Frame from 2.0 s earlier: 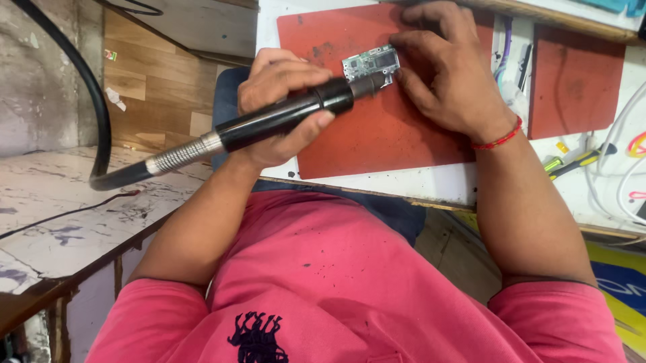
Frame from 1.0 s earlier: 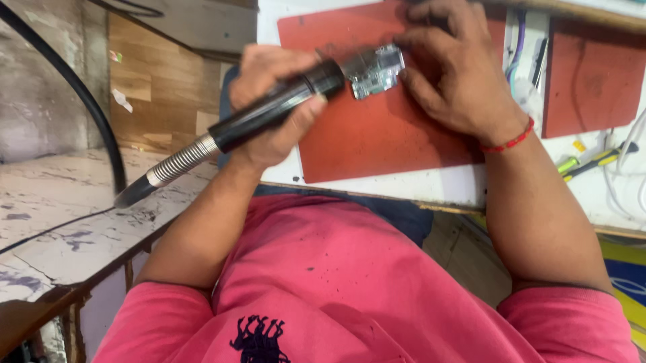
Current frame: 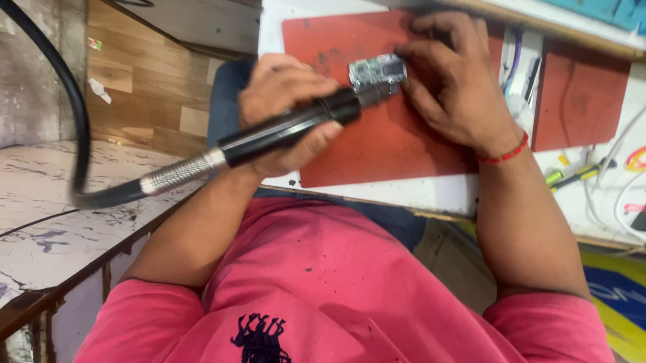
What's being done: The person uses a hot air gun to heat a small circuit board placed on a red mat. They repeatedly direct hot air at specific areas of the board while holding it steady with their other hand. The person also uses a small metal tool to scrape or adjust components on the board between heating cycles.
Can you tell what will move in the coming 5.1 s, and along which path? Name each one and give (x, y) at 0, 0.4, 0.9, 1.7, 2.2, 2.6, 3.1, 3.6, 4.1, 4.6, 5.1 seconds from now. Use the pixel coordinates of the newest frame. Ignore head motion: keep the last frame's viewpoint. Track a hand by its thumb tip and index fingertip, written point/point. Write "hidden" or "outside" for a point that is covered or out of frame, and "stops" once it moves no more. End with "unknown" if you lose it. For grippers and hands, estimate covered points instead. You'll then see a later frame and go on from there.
black hot air gun: (275, 132) (265, 121) (270, 120) (268, 100) (266, 105) (271, 110) (252, 117) (257, 136) (256, 119) (259, 129) (248, 118)
left hand: (332, 129)/(323, 91) (329, 125)/(324, 87) (331, 109)/(320, 73) (329, 79)/(324, 45) (330, 109)/(326, 80) (330, 101)/(320, 70) (310, 107)/(299, 78) (313, 117)/(302, 87) (317, 110)/(304, 79) (323, 129)/(314, 92) (312, 98)/(300, 67)
right hand: (411, 80)/(408, 53) (411, 80)/(411, 51) (413, 78)/(412, 54) (420, 75)/(413, 39) (409, 89)/(405, 55) (410, 85)/(404, 53) (406, 80)/(406, 45) (394, 93)/(397, 52) (397, 93)/(396, 53) (401, 96)/(395, 54) (400, 89)/(401, 61)

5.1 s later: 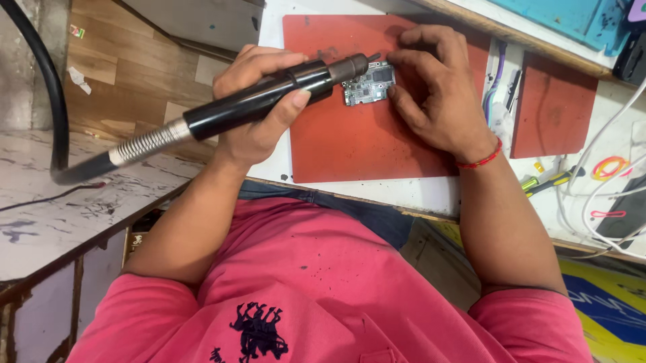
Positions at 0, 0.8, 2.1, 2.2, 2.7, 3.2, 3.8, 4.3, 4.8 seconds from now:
black hot air gun: (245, 105) (252, 107) (268, 120) (262, 105) (260, 104) (260, 114) (249, 100) (252, 102) (263, 115)
small green circuit board: (367, 84) (371, 80) (367, 82) (370, 86) (370, 76) (367, 77) (374, 72) (385, 67) (385, 71)
left hand: (310, 89)/(300, 58) (316, 107)/(311, 80) (327, 114)/(319, 74) (322, 104)/(313, 67) (326, 107)/(317, 71) (323, 110)/(316, 76) (314, 94)/(302, 64) (317, 98)/(307, 67) (324, 112)/(317, 74)
right hand: (394, 89)/(397, 62) (396, 87)/(399, 60) (397, 91)/(400, 63) (397, 91)/(399, 63) (397, 85)/(401, 59) (397, 85)/(402, 61) (405, 80)/(408, 58) (392, 89)/(406, 51) (400, 91)/(407, 55)

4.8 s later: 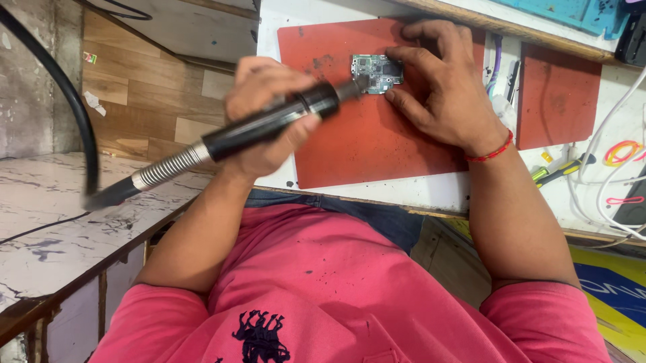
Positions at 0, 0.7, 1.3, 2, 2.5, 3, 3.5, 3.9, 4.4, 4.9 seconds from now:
black hot air gun: (257, 127) (260, 132) (248, 123) (258, 120) (263, 130) (266, 128) (259, 121) (273, 132) (265, 132) (274, 136)
left hand: (317, 119)/(307, 83) (316, 120)/(310, 87) (315, 117)/(307, 85) (323, 120)/(310, 81) (326, 128)/(315, 87) (328, 121)/(315, 80) (321, 114)/(309, 77) (334, 134)/(323, 94) (326, 130)/(318, 93) (336, 138)/(327, 97)
right hand: (393, 91)/(396, 56) (394, 90)/(396, 55) (396, 93)/(395, 57) (399, 89)/(396, 57) (397, 91)/(396, 58) (402, 79)/(394, 53) stops

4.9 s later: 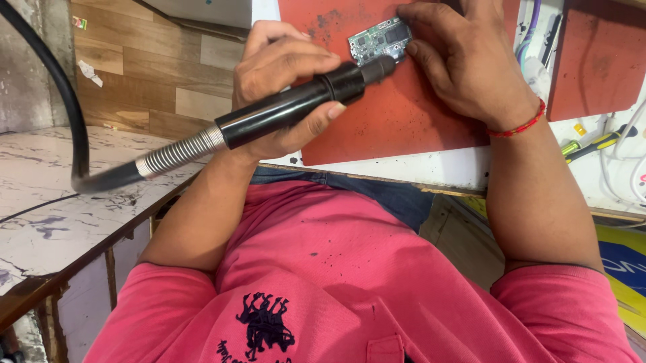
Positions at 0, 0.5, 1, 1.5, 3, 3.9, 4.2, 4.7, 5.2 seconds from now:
black hot air gun: (277, 112) (269, 106) (272, 112) (249, 94) (266, 105) (273, 101) (263, 101) (253, 96) (267, 103)
small green circuit board: (380, 45) (381, 45) (380, 46) (394, 40) (400, 43) (398, 53) (391, 53) (387, 47) (388, 52)
left hand: (344, 113)/(334, 66) (337, 104)/(325, 63) (339, 110)/(330, 67) (317, 86)/(307, 51) (325, 87)/(315, 56) (336, 97)/(326, 58) (329, 89)/(319, 52) (318, 83)/(307, 51) (328, 92)/(318, 56)
right hand: (419, 46)/(413, 16) (418, 49)/(413, 18) (418, 48)/(413, 16) (426, 48)/(425, 3) (421, 63)/(418, 21) (417, 69)/(413, 30) (412, 73)/(409, 30) (409, 68)/(415, 21) (420, 61)/(412, 31)

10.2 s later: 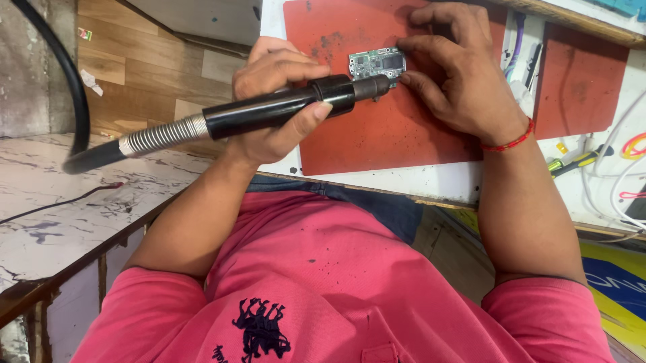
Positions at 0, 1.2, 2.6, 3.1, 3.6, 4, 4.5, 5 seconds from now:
black hot air gun: (265, 112) (270, 122) (278, 110) (272, 107) (259, 105) (246, 122) (270, 111) (283, 121)
left hand: (327, 103)/(321, 69) (327, 103)/(314, 69) (333, 99)/(323, 68) (331, 102)/(321, 68) (316, 95)/(304, 65) (305, 106)/(300, 85) (330, 109)/(321, 76) (338, 112)/(331, 76)

